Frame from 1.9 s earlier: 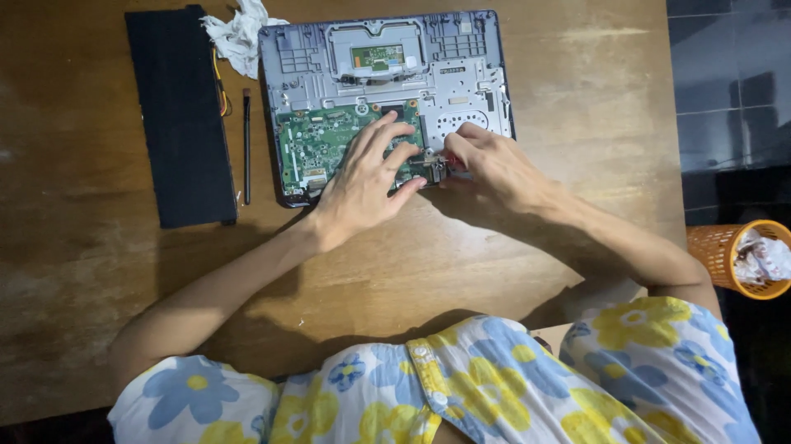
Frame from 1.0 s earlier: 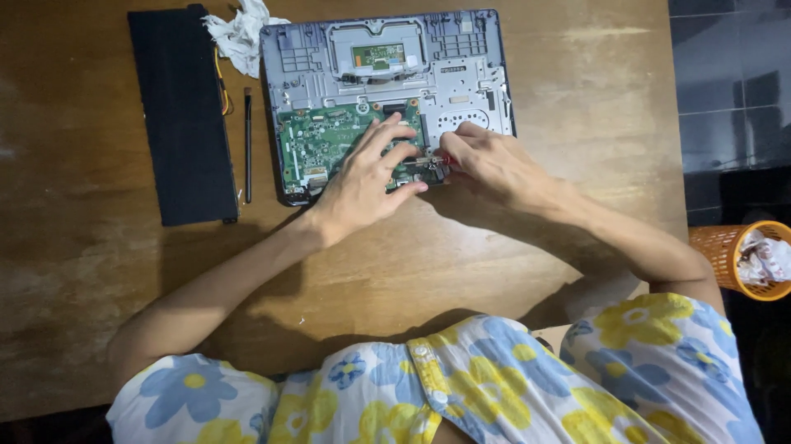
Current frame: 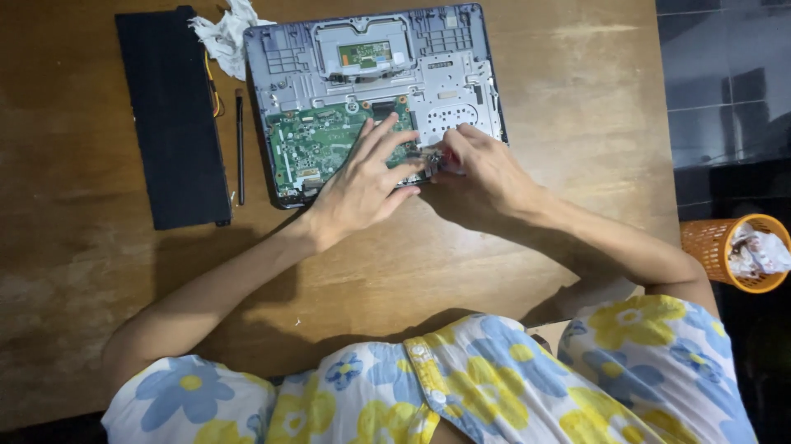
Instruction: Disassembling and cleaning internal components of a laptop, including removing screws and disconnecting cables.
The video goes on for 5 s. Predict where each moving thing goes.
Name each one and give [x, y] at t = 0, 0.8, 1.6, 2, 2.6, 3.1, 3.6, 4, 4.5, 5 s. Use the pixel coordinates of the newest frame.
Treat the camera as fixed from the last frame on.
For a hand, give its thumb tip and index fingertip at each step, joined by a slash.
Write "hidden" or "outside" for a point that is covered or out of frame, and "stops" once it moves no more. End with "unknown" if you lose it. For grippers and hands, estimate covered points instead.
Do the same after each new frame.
red-handled screwdriver: [450, 158] [485, 160] [470, 168] [474, 164] [490, 141] [502, 129] [501, 128] [501, 127] [504, 127] [497, 145]
left hand: [417, 191]/[418, 164] [422, 184]/[426, 168] [423, 184]/[423, 171] [422, 185]/[423, 169] [436, 186]/[431, 163] [431, 180]/[430, 165] [439, 179]/[435, 159] [448, 172]/[433, 154] [445, 171]/[430, 162] [439, 174]/[430, 165]
right hand: [428, 182]/[433, 164] [488, 164]/[501, 161] [472, 168]/[484, 170] [470, 166]/[489, 168] [479, 139]/[481, 136] [475, 153]/[478, 147] [473, 151]/[477, 145] [473, 152]/[474, 144] [473, 150]/[480, 144] [481, 156]/[489, 150]

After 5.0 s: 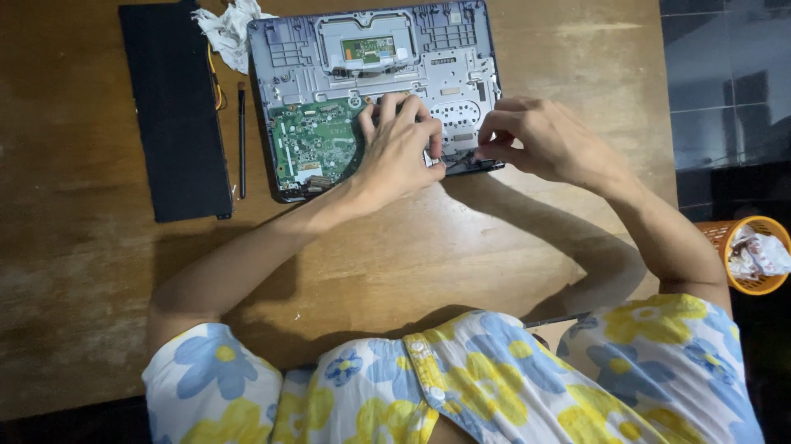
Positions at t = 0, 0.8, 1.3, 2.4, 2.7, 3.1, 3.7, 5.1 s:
red-handled screwdriver: [497, 141] [494, 143] [479, 159] [457, 166] [460, 164] [461, 162] [458, 156] hidden
left hand: [438, 170]/[429, 161] [439, 170]/[427, 162] [437, 166]/[428, 161] [436, 167]/[428, 161] [436, 166]/[428, 160] [435, 166]/[429, 161] [463, 171]/[455, 156] [369, 66]/[351, 28]
right hand: [481, 152]/[488, 145] [493, 149]/[499, 141] [478, 161]/[489, 159] [464, 178]/[470, 179] [468, 172]/[473, 170] [465, 166]/[477, 169] [452, 155]/[468, 143] [472, 168]/[446, 168]

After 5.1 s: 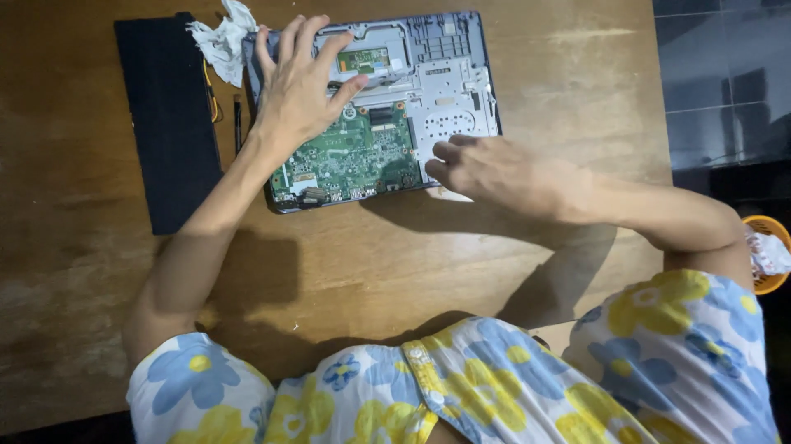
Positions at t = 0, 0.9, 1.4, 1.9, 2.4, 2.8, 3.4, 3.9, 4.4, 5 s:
right hand: [469, 176]/[444, 176] [468, 168]/[454, 156] [478, 165]/[457, 170] [460, 174]/[447, 177] [455, 172]/[447, 162] [461, 164]/[465, 163] [461, 174]/[457, 172] [469, 174]/[459, 177] [458, 178]/[464, 163] [467, 174]/[458, 165]

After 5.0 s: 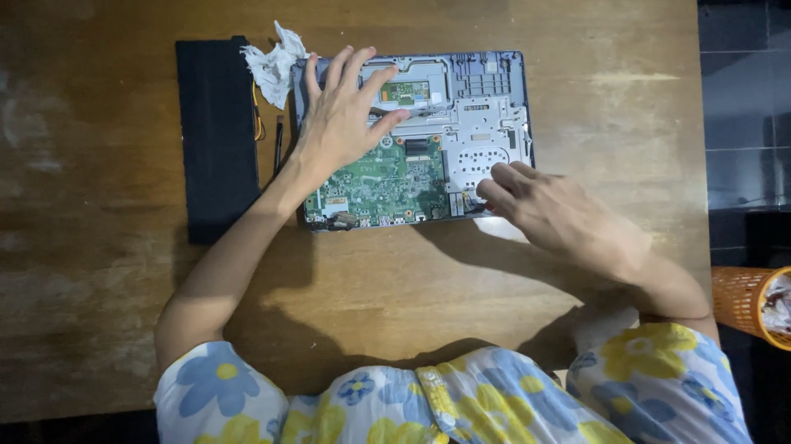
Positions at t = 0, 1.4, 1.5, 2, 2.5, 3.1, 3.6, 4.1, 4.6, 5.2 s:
red-handled screwdriver: [487, 205] [500, 182] [494, 176] [482, 178] [478, 176] [476, 176] [469, 175] [486, 165] [485, 164] [484, 170]
left hand: [406, 111]/[393, 71] [402, 103]/[403, 82] [414, 120]/[420, 111] [440, 181]/[445, 168] [442, 183]/[445, 176] [437, 174]/[440, 173] [438, 173]/[439, 171] [411, 143]/[416, 136] [413, 145]/[419, 142] [417, 147]/[421, 143]
right hand: [501, 209]/[492, 198] [497, 189]/[512, 182] [493, 185]/[496, 173] [476, 185]/[479, 172] [475, 181]/[476, 172] [473, 185]/[476, 179] [470, 182]/[470, 177] [484, 175]/[486, 165] [485, 169]/[487, 160] [490, 173]/[487, 168]

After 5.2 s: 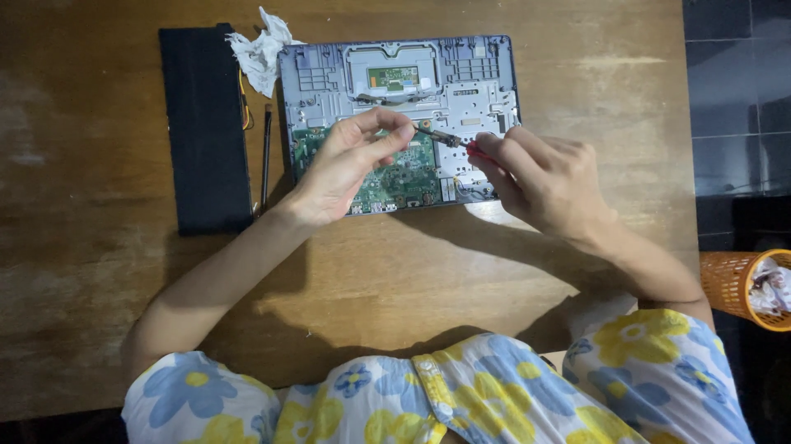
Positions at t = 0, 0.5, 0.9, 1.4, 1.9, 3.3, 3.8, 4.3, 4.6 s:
red-handled screwdriver: [475, 148] [477, 157] [463, 154] [458, 154] [449, 162] [439, 159] stops
left hand: [408, 128]/[412, 125] [415, 168]/[431, 121] [419, 170]/[438, 127] [423, 169]/[438, 125] [424, 168]/[439, 126] [421, 169]/[435, 139] [422, 169]/[426, 146] [420, 169]/[432, 139] [420, 169]/[437, 131]
right hand: [481, 151]/[478, 146] [477, 155]/[483, 148] [480, 155]/[470, 154] [474, 153]/[470, 155] [454, 162]/[462, 152] [451, 161]/[437, 148] [440, 158]/[445, 152] [443, 158]/[447, 151] [447, 164]/[451, 153]

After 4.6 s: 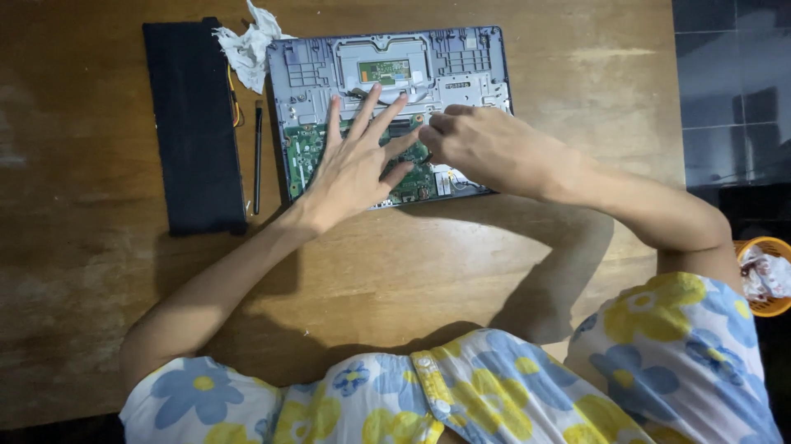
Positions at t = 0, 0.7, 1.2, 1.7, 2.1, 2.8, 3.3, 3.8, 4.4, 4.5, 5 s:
right hand: [440, 158]/[443, 148] [450, 146]/[436, 139] [445, 152]/[432, 137] [436, 156]/[439, 147] [438, 154]/[435, 139] [437, 146]/[439, 133] [437, 146]/[437, 135] [448, 146]/[432, 127] [434, 155]/[439, 143] [435, 153]/[443, 141] [433, 151]/[438, 136]

